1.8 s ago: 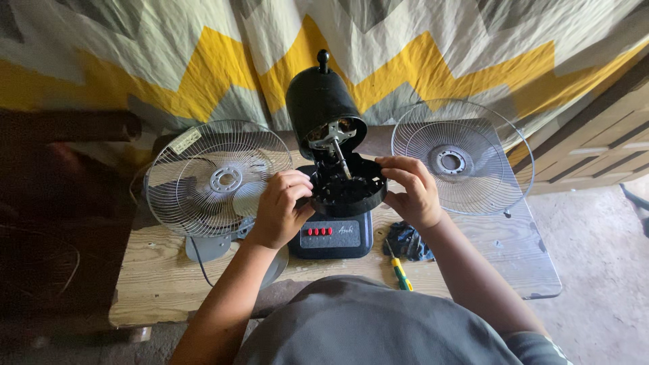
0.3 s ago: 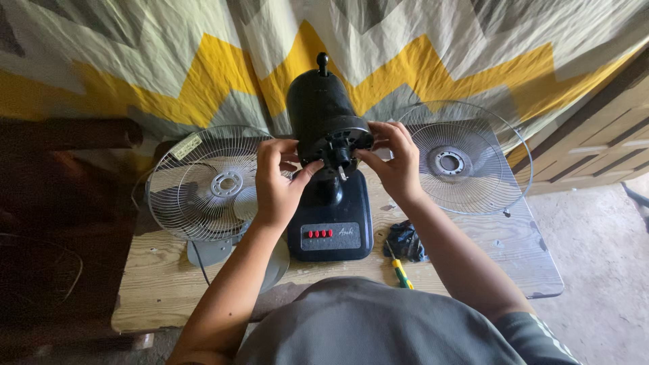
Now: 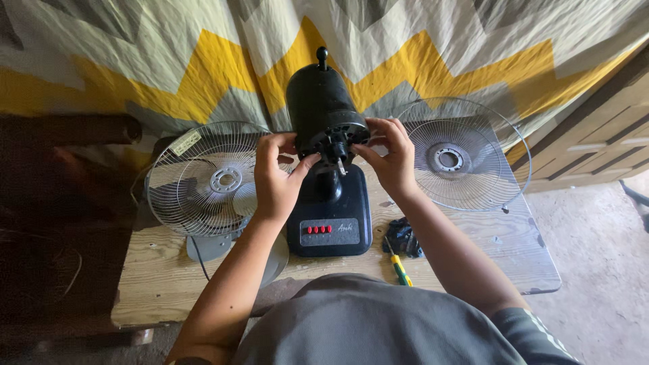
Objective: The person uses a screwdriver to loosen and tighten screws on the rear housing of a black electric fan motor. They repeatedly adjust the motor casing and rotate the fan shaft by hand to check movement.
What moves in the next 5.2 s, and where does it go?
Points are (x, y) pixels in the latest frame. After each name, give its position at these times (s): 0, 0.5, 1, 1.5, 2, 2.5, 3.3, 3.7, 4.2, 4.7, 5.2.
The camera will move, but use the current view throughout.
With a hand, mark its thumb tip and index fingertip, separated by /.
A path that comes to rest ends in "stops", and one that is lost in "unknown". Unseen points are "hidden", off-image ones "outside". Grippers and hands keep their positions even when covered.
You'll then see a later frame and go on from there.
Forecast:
black fan motor on its stand: (318, 97) (318, 97) (318, 94) (318, 92) (315, 93) (313, 91) (313, 90) (315, 90) (313, 90) (311, 88) (311, 84)
left hand: (316, 155)/(295, 137) (316, 153)/(293, 136) (314, 152)/(286, 123) (315, 156)/(290, 134) (315, 157)/(292, 137) (316, 160)/(294, 137) (313, 157)/(290, 141) (317, 160)/(294, 140) (315, 155)/(291, 128) stops

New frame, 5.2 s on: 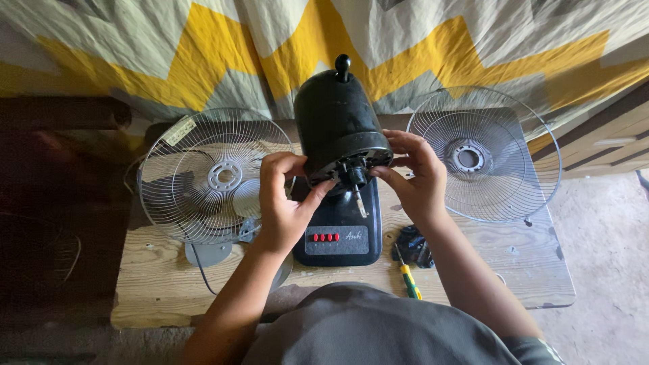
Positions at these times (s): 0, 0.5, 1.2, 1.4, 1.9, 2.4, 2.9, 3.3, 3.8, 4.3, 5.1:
black fan motor on its stand: (334, 105) (333, 104) (340, 103) (338, 108) (337, 110) (334, 115) (336, 115) (335, 116) (333, 115) (331, 120) (330, 123)
left hand: (331, 181)/(302, 158) (329, 183)/(303, 156) (332, 177)/(310, 149) (333, 182)/(312, 123) (331, 186)/(322, 104) (328, 187)/(316, 108) (330, 190)/(316, 107) (332, 190)/(314, 108) (335, 191)/(310, 111) (338, 189)/(312, 111) (338, 193)/(307, 109)
right hand: (373, 171)/(389, 142) (372, 171)/(391, 142) (374, 167)/(387, 136) (373, 172)/(386, 137) (372, 170)/(385, 136) (373, 171)/(385, 134) (375, 169)/(387, 141) (374, 170)/(387, 149) (368, 176)/(383, 146) (339, 241)/(341, 207) (333, 216)/(341, 185)

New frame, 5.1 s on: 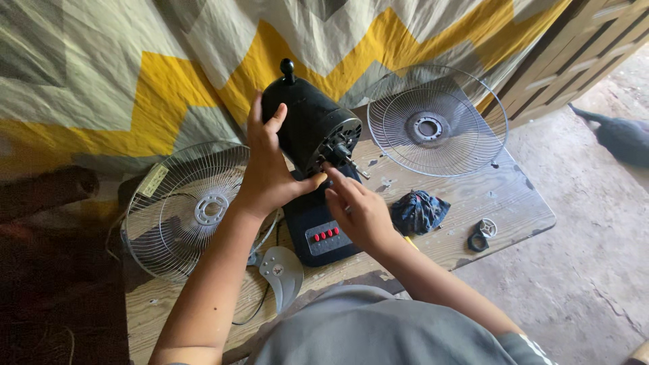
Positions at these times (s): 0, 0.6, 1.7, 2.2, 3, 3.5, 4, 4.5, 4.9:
yellow and green screwdriver: (411, 242) (411, 242) (411, 242) (411, 242) (394, 236) (364, 213) (356, 206) (362, 197) (362, 194)
left hand: (327, 175)/(281, 105) (326, 173)/(283, 103) (327, 169)/(280, 104) (323, 169)/(277, 106) (319, 166)/(275, 106) stops
right hand: (329, 198)/(328, 167) (321, 169)/(330, 174) (319, 163)/(331, 171) (358, 219)/(365, 210) (399, 257)/(405, 234) (364, 233)/(367, 205) (357, 226)/(360, 198) (365, 217)/(356, 200) (371, 220)/(386, 196)

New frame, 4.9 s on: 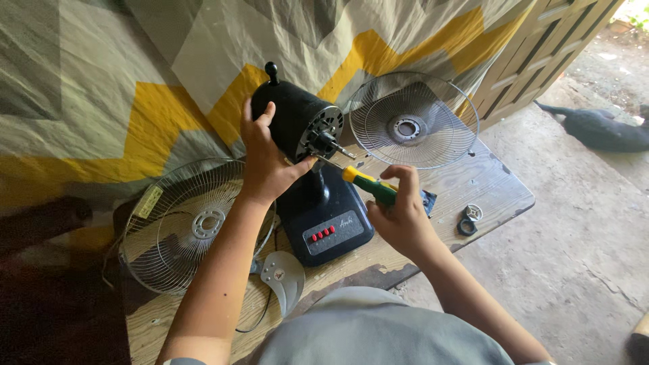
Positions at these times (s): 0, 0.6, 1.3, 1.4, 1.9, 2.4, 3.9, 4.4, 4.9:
yellow and green screwdriver: (359, 178) (357, 183) (358, 181) (354, 184) (351, 183) (351, 184) (340, 185) (346, 188) (361, 204)
right hand: (370, 200)/(382, 176) (369, 206)/(378, 186) (394, 186)/(378, 199) (387, 195)/(380, 192) (376, 197)/(385, 186) (373, 198)/(387, 178) (349, 198)/(354, 181) (356, 189)/(343, 194) (371, 207)/(358, 211)

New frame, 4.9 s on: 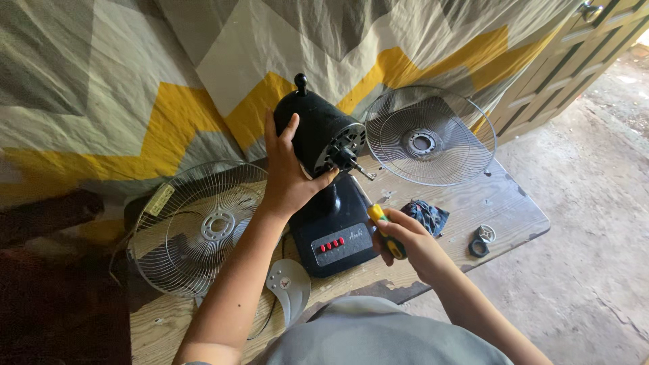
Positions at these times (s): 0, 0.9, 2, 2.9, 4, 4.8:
black fan motor on its stand: (312, 123) (310, 123) (309, 120) (318, 122) (320, 117) (324, 116)
yellow and green screwdriver: (380, 220) (340, 184) (327, 172) (398, 187) (400, 145) (388, 137)
left hand: (337, 170)/(293, 114) (339, 172)/(292, 116) (339, 169)/(291, 112) (331, 179)/(320, 119) (318, 172)/(298, 150) (318, 167)/(302, 153)
right hand: (383, 220)/(369, 223) (347, 181)/(337, 164) (335, 179)/(334, 167) (382, 189)/(384, 176) (383, 142)/(384, 140) (369, 137)/(371, 134)

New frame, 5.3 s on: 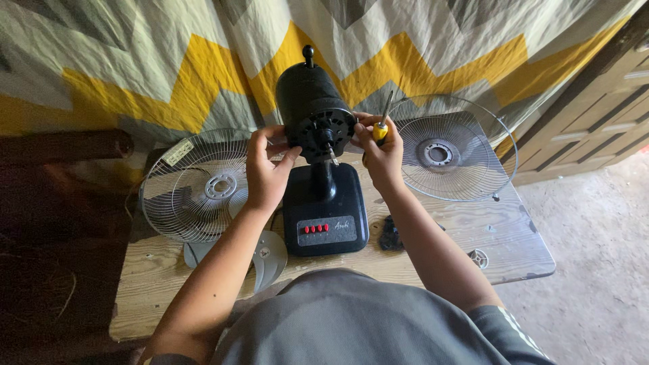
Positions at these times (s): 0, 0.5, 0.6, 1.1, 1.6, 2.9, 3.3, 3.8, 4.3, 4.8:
yellow and green screwdriver: (379, 132) (381, 130) (382, 129) (381, 130) (390, 139) (389, 162) (348, 150) (347, 153) (347, 152) (377, 148)
left hand: (299, 147)/(283, 129) (301, 148)/(285, 129) (301, 147)/(286, 127) (302, 146)/(284, 121) (316, 125)/(293, 64) (341, 118)/(337, 85) (339, 118)/(335, 84) (322, 150)/(286, 56) (325, 156)/(286, 99) (323, 146)/(299, 97)
right hand: (360, 126)/(362, 124) (361, 125)/(364, 122) (362, 126)/(365, 123) (361, 124)/(364, 122) (370, 133)/(373, 130) (358, 167)/(375, 144) (326, 157)/(333, 142) (327, 160)/(329, 149) (329, 157)/(332, 151) (353, 139)/(362, 130)

